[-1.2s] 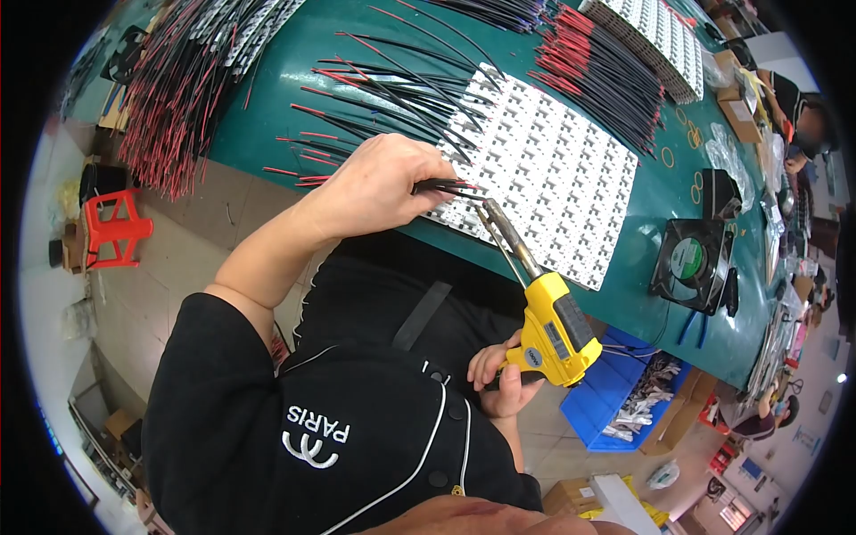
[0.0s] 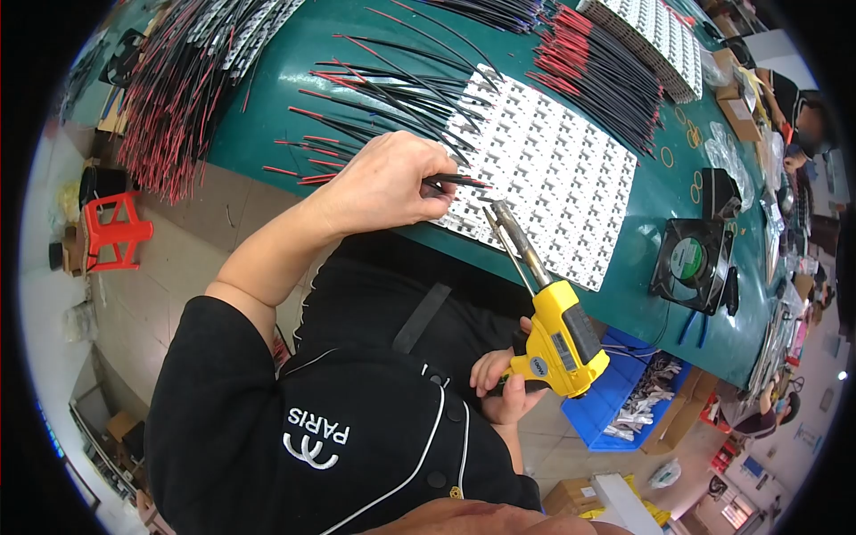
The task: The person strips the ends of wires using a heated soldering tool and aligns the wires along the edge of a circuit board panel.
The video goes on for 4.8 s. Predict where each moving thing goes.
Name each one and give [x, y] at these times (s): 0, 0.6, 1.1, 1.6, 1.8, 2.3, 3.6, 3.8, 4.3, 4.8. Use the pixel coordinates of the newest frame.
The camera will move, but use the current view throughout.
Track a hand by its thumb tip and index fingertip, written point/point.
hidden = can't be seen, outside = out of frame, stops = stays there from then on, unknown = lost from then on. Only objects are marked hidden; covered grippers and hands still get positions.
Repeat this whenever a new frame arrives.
yellow soldering gun: [558, 329] [540, 325] [543, 330] [537, 326] [542, 327] [551, 332] [541, 340] [537, 337] [548, 349] [536, 342]
small bunch of black wires with red tips: [449, 181] [448, 176] [449, 183] [449, 185] [451, 188] [445, 180] [424, 200] [427, 199] [427, 197] [430, 192]
left hand: [440, 197]/[439, 186] [443, 196]/[447, 185] [440, 198]/[447, 181] [441, 199]/[447, 183] [440, 201]/[447, 184] [444, 186]/[450, 176] [426, 216]/[421, 205] stops
right hand: [514, 371]/[519, 322] [497, 369]/[502, 342] [497, 373]/[501, 344] [492, 368]/[499, 336] [499, 369]/[507, 323] [508, 373]/[515, 323] [498, 384]/[500, 353] [494, 382]/[497, 354] [504, 388]/[511, 340] [494, 386]/[498, 357]

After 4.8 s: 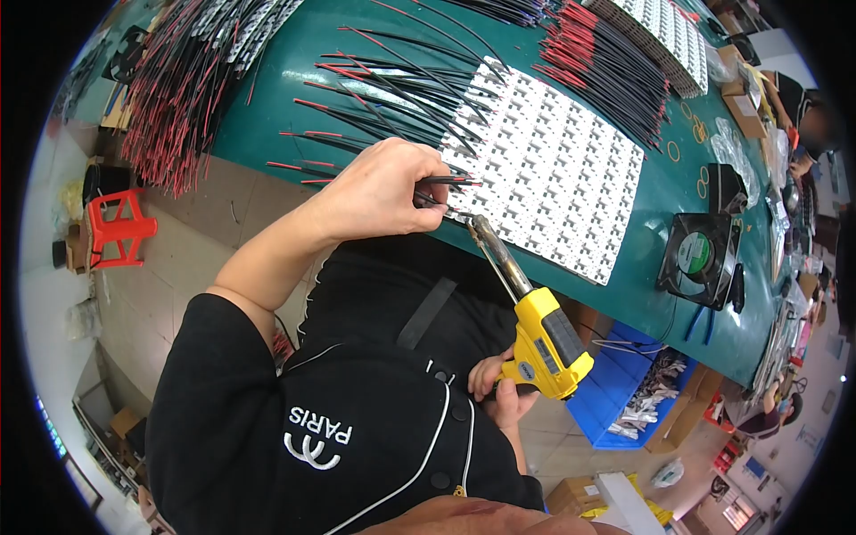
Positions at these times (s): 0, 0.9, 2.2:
yellow soldering gun: [544, 336] [582, 335] [782, 198]
small bunch of black wires with red tips: [437, 182] [432, 176] [523, 60]
left hand: [434, 208]/[432, 197] [414, 175]/[428, 173] [524, 70]/[525, 65]
right hand: [502, 380]/[505, 351] [543, 380]/[543, 325] [761, 247]/[749, 188]

